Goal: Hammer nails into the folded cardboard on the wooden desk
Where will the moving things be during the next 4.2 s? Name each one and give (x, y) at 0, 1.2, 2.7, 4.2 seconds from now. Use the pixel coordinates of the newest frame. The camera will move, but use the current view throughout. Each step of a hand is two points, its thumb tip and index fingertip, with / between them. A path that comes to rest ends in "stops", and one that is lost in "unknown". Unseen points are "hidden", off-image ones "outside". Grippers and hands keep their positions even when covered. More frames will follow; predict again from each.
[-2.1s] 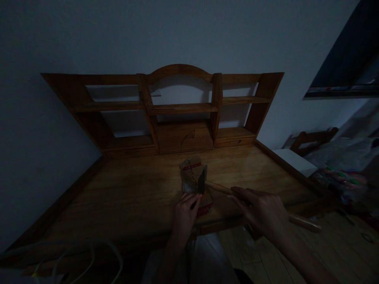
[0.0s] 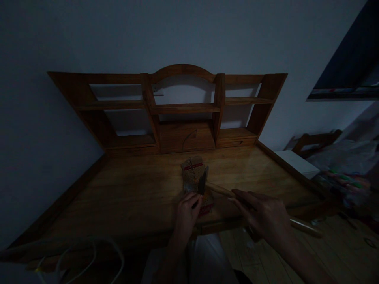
wooden-handled hammer: (228, 193) (229, 194) (249, 190) (250, 191)
left hand: (201, 198)/(205, 199) (201, 198)/(205, 198) (188, 193)/(182, 184) unknown
right hand: (237, 202)/(234, 192) (237, 202)/(234, 192) (256, 193)/(254, 196) (256, 193)/(254, 195)

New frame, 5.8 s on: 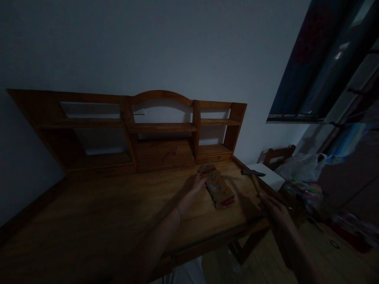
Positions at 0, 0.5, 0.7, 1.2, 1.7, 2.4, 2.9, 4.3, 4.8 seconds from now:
wooden-handled hammer: (258, 192) (244, 188) (240, 186) (230, 184) (230, 183) (231, 185) (231, 186) (233, 187) (232, 183)
folded brown cardboard with red stripes: hidden (216, 185) (216, 185) (216, 185) (216, 185) (216, 185) (216, 185) (172, 201) hidden

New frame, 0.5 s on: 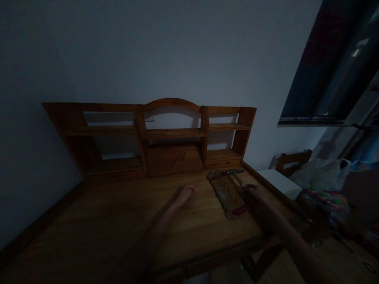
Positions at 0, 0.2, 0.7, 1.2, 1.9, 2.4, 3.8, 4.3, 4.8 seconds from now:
wooden-handled hammer: (256, 196) (251, 194) (240, 191) (240, 191) (242, 192) (242, 193) (243, 195) (242, 190) (242, 190)
folded brown cardboard with red stripes: (227, 193) (227, 193) (227, 193) (227, 193) (227, 193) (227, 193) (181, 208) hidden hidden
left hand: (193, 192)/(193, 194) (189, 194)/(188, 195) (189, 194)/(189, 196) (189, 195)/(189, 197) (189, 196)/(190, 198) (195, 193)/(198, 193) (174, 207)/(174, 205) unknown

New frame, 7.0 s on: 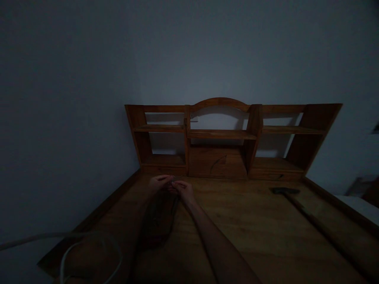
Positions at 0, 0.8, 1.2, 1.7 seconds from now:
left hand: (172, 178)/(172, 177) (165, 191)/(167, 187) (167, 187)/(168, 187) (170, 178)/(171, 178)
right hand: (174, 183)/(171, 184) (188, 186)/(187, 188) (186, 188)/(186, 189) (185, 178)/(184, 177)

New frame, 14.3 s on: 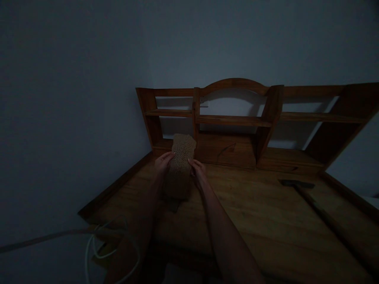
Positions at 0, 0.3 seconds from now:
left hand: (175, 154)/(175, 154) (183, 160)/(181, 160)

